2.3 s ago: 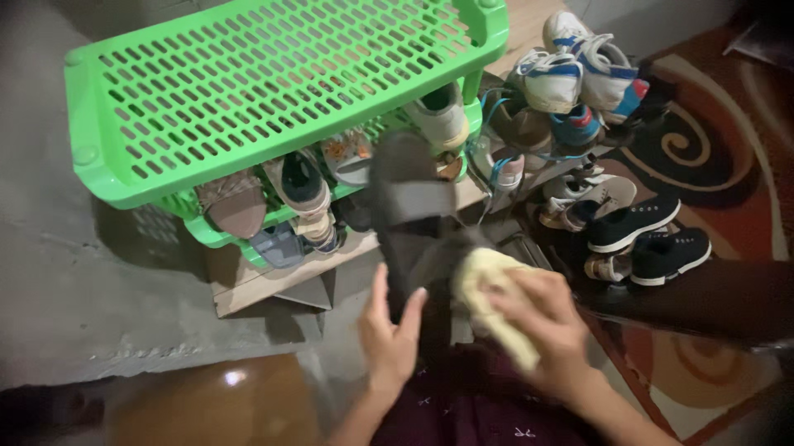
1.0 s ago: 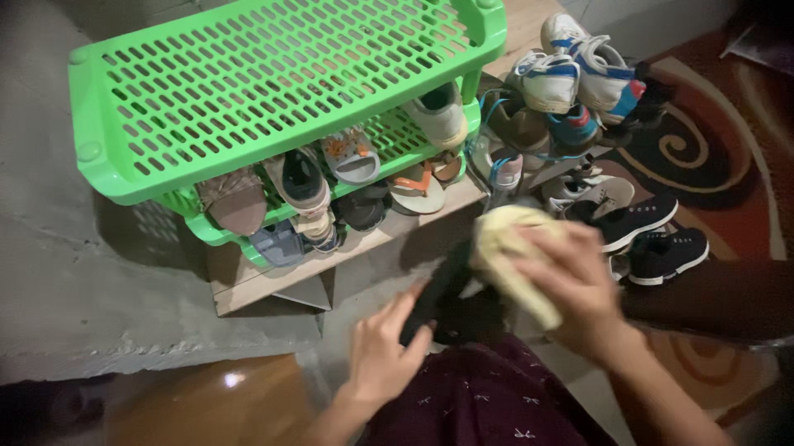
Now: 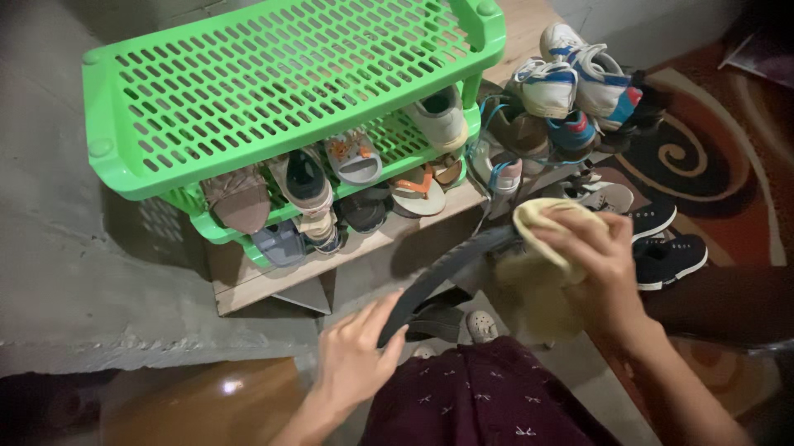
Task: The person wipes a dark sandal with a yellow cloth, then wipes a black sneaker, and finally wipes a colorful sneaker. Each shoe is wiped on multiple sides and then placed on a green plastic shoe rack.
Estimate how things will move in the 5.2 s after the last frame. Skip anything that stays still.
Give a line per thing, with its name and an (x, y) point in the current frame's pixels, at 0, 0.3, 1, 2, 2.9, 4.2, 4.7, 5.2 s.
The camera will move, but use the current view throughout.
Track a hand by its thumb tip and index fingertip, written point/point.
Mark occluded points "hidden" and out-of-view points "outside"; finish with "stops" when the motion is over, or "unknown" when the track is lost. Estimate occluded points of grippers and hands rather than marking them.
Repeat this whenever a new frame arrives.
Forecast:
dark sandal: (447, 275) (449, 294) (462, 306) (462, 300) (425, 272) (396, 250) (456, 317) (431, 292)
yellow cloth: (548, 254) (511, 259) (543, 262) (549, 280) (496, 257) (511, 281) (528, 270) (484, 248)
left hand: (402, 331)/(397, 291) (413, 335)/(412, 293) (417, 338)/(416, 294) (425, 316)/(418, 272) (404, 268)/(410, 249) (414, 282)/(401, 263) (426, 338)/(411, 265) (413, 294)/(401, 270)
right hand: (544, 259)/(533, 233) (505, 291)/(497, 272) (525, 276)/(545, 246) (558, 277)/(543, 242) (501, 281)/(493, 253) (484, 284)/(502, 238) (513, 301)/(504, 265) (490, 282)/(479, 245)

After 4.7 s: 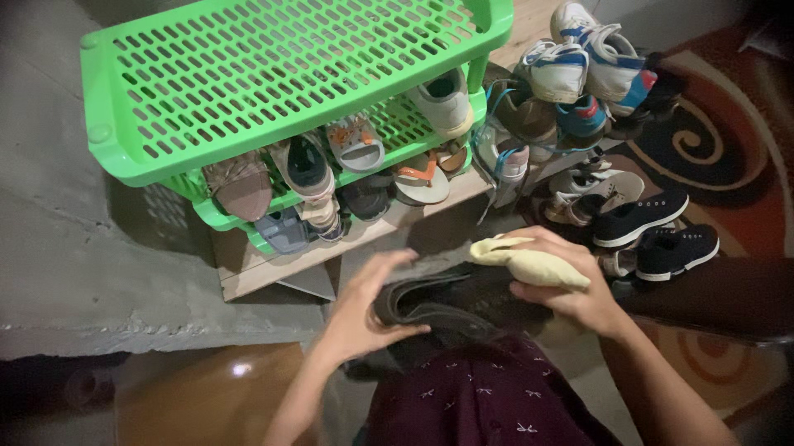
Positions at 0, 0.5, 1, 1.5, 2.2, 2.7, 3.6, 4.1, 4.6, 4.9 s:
dark sandal: (457, 310) (432, 284) (429, 279) (475, 275) (476, 209) (473, 204) (444, 229) (416, 226) (409, 232) (418, 229)
yellow cloth: (531, 264) (487, 241) (466, 271) (527, 246) (566, 237) (551, 243) (506, 279) (471, 279) (457, 286) (470, 281)
left hand: (426, 331)/(411, 257) (415, 286)/(403, 262) (406, 298)/(401, 264) (440, 286)/(451, 257) (481, 232)/(469, 201) (465, 229)/(444, 204) (380, 235)/(376, 207) (370, 243)/(361, 213) (374, 244)/(369, 199) (381, 242)/(356, 197)
right hand: (515, 295)/(506, 258) (493, 276)/(481, 237) (483, 287)/(461, 272) (515, 269)/(497, 232) (542, 215)/(535, 213) (531, 218)/(527, 222) (495, 255)/(496, 259) (453, 261)/(455, 260) (435, 262)/(442, 236) (453, 255)/(457, 235)

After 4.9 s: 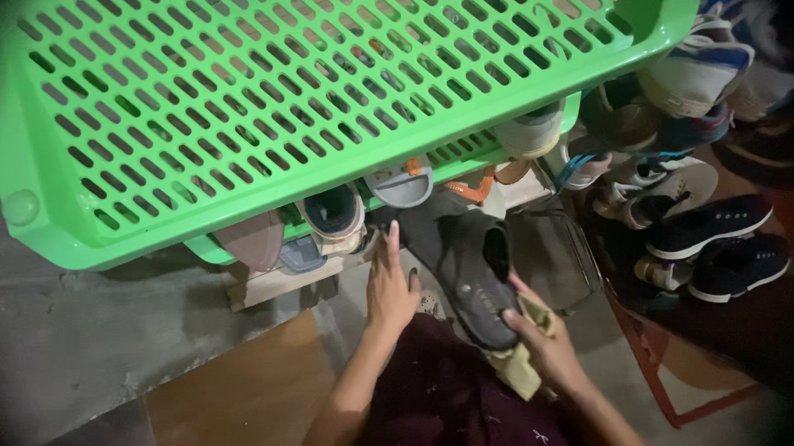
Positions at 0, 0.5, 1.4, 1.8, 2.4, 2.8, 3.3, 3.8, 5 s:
dark sandal: (462, 263) (511, 255) (489, 244) (490, 238) (487, 226) (488, 225) (490, 228) (495, 223) (484, 224)
yellow cloth: (524, 349) (557, 356) (520, 320) (517, 317) (515, 306) (521, 289) (523, 266) (532, 270) (527, 272)
left hand: (414, 274)/(389, 220) (442, 272)/(443, 218) (468, 236)/(475, 191) (470, 232)/(468, 186) (483, 249)/(497, 207) (482, 247)/(494, 206) (478, 245)/(489, 205) (485, 245)/(500, 192) (481, 251)/(467, 203)
right hand: (507, 315)/(509, 275) (551, 312)/(558, 280) (507, 293)/(531, 246) (509, 283)/(521, 240) (504, 268)/(509, 228) (501, 270)/(512, 224) (506, 269)/(518, 207) (506, 266)/(519, 202) (501, 249)/(512, 193)

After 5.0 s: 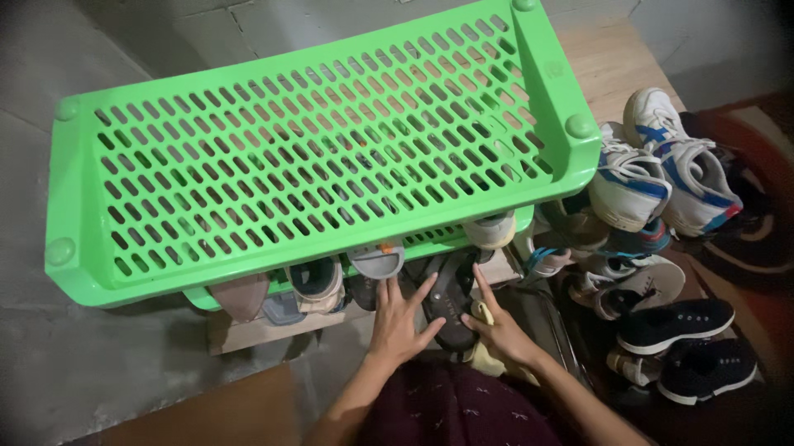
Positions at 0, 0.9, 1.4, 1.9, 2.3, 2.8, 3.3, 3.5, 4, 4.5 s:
dark sandal: (449, 292) (443, 291) (437, 282) (428, 278) stops
yellow cloth: (486, 341) (490, 324) (480, 311) (477, 305) (468, 310) (465, 308) (472, 307) (470, 305) (470, 302) (464, 287)
left hand: (444, 318)/(433, 273) (443, 335)/(431, 331) (433, 315)/(423, 298) (426, 302)/(419, 290) (429, 298)/(414, 289) (437, 312)/(416, 263) (409, 303)/(383, 275) (411, 300)/(384, 275) (410, 300)/(385, 273) (410, 308)/(384, 275)
right hand: (463, 317)/(477, 265) (472, 284)/(475, 252) (476, 267)/(482, 241) (475, 270)/(486, 244) (448, 301)/(463, 262) (447, 301)/(460, 252) (451, 297)/(460, 244) (451, 300)/(462, 249) (449, 285)/(459, 246) (445, 281)/(461, 240)

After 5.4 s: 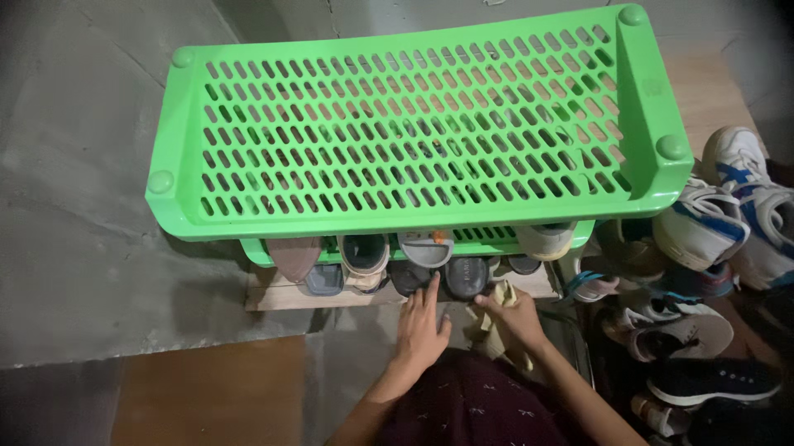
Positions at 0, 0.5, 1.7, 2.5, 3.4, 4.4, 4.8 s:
yellow cloth: (496, 316) (491, 323) outside outside outside outside outside
black sneaker with white sole: (732, 429) (732, 429) (732, 429) (732, 429) (762, 411) outside outside
left hand: (446, 318)/(432, 273) (439, 335)/(432, 286) (560, 395)/(580, 357) (671, 412)/(688, 372) (753, 434)/outside outside outside
right hand: (477, 300)/(483, 300) (478, 298)/(485, 300) outside/(708, 437) (706, 444)/(722, 424) outside outside outside

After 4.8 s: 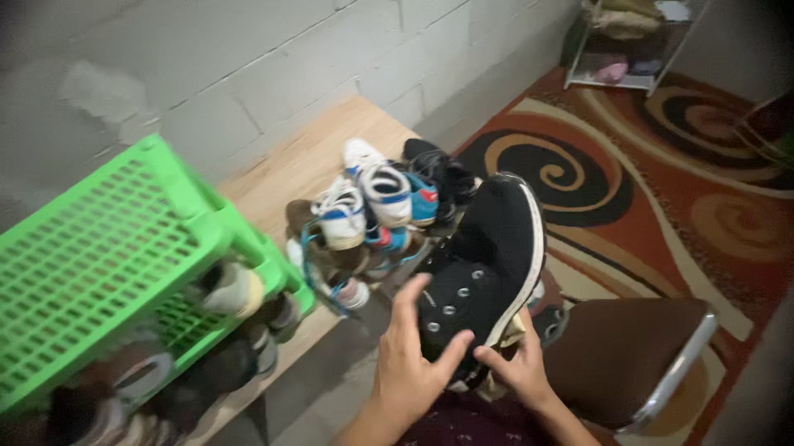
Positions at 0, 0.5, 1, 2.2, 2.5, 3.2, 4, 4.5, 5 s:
yellow cloth: (511, 337) (414, 346) outside outside (211, 436) outside (353, 394) outside outside
black sneaker with white sole: (484, 275) (341, 336) (258, 374) (220, 387) (261, 392) (249, 375) (314, 358) (252, 384) (253, 383)
left hand: (465, 334)/(419, 277) (293, 385)/(293, 383) outside outside outside outside outside outside outside
right hand: (478, 347)/(499, 294) (439, 353)/(444, 302) outside outside outside/(193, 435) outside (318, 419)/(330, 392) outside outside

